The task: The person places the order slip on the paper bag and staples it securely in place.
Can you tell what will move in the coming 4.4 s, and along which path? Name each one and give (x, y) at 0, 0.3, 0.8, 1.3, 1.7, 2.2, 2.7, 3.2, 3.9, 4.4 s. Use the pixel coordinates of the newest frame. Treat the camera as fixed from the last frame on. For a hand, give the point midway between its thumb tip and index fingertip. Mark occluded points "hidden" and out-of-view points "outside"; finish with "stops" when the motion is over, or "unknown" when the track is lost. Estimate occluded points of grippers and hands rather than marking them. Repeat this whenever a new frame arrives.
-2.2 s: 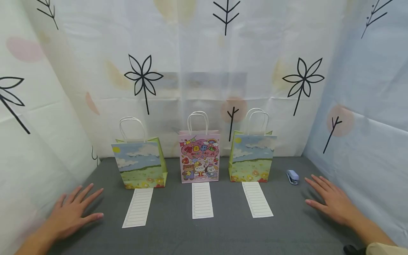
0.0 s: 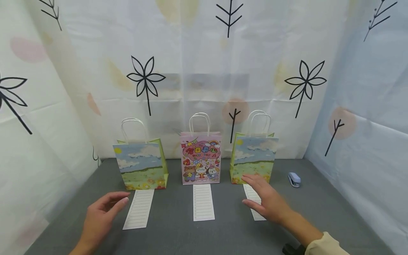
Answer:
white lined order slip: (139, 209) (139, 209) (139, 209) (139, 209) (139, 209) (139, 209) (138, 211) (136, 212) (137, 201) (139, 190)
left hand: (126, 196) (125, 195) (129, 196) (131, 195) (133, 195) (135, 195) (136, 195) (137, 196) (138, 180) (135, 174)
right hand: (241, 190) (226, 191) (206, 193) (196, 195) (195, 193) (186, 188) (175, 177) (162, 165) (159, 148) (155, 144)

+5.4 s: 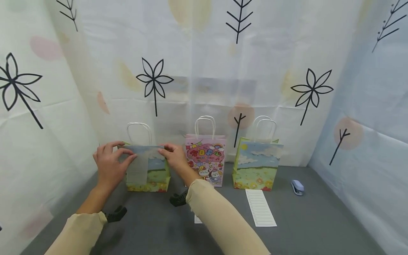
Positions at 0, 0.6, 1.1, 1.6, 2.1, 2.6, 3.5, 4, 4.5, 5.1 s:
white lined order slip: (138, 166) (141, 165) (147, 166) stops
right hand: (156, 149) (153, 150) (152, 151) (153, 152) (153, 152) (153, 152) (164, 157) (181, 175) (212, 188) (245, 192)

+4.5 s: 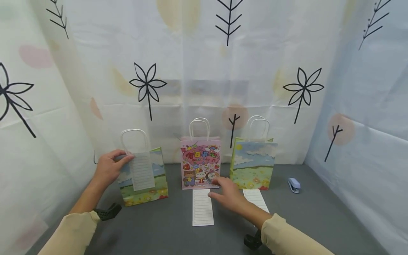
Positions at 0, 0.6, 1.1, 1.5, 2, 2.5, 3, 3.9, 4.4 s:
right hand: (209, 189) (242, 192) (262, 188) (268, 187) (283, 182) (293, 179) (295, 185) (290, 189) (291, 193)

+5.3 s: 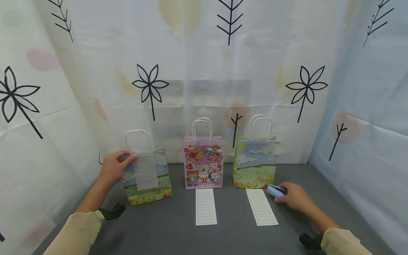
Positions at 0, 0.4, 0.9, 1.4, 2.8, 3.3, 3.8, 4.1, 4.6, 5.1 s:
small lavender stapler: (276, 191) (266, 194) (256, 186) (242, 186) (202, 171) (187, 158) (170, 152) (158, 151) (144, 153) (141, 154)
right hand: (277, 196) (267, 198) (255, 192) (240, 190) (200, 174) (184, 162) (167, 156) (154, 155) (142, 155) (139, 156)

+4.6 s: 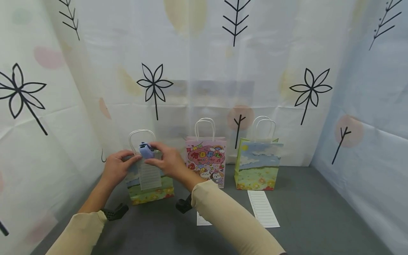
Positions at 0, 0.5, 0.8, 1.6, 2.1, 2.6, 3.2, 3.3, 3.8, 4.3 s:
right hand: (145, 153) (142, 155) (143, 156) (143, 159) stops

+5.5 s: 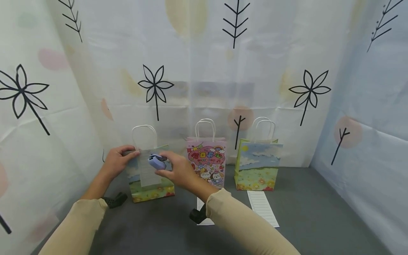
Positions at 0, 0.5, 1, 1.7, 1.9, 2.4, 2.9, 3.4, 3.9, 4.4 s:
small lavender stapler: (157, 162) (164, 171) (192, 180) (231, 193) (243, 197) (266, 198) (288, 198) (296, 191) stops
right hand: (154, 164) (163, 174) (189, 183) (229, 196) (242, 200) (265, 201) (288, 203) (298, 196) (299, 192) (300, 192)

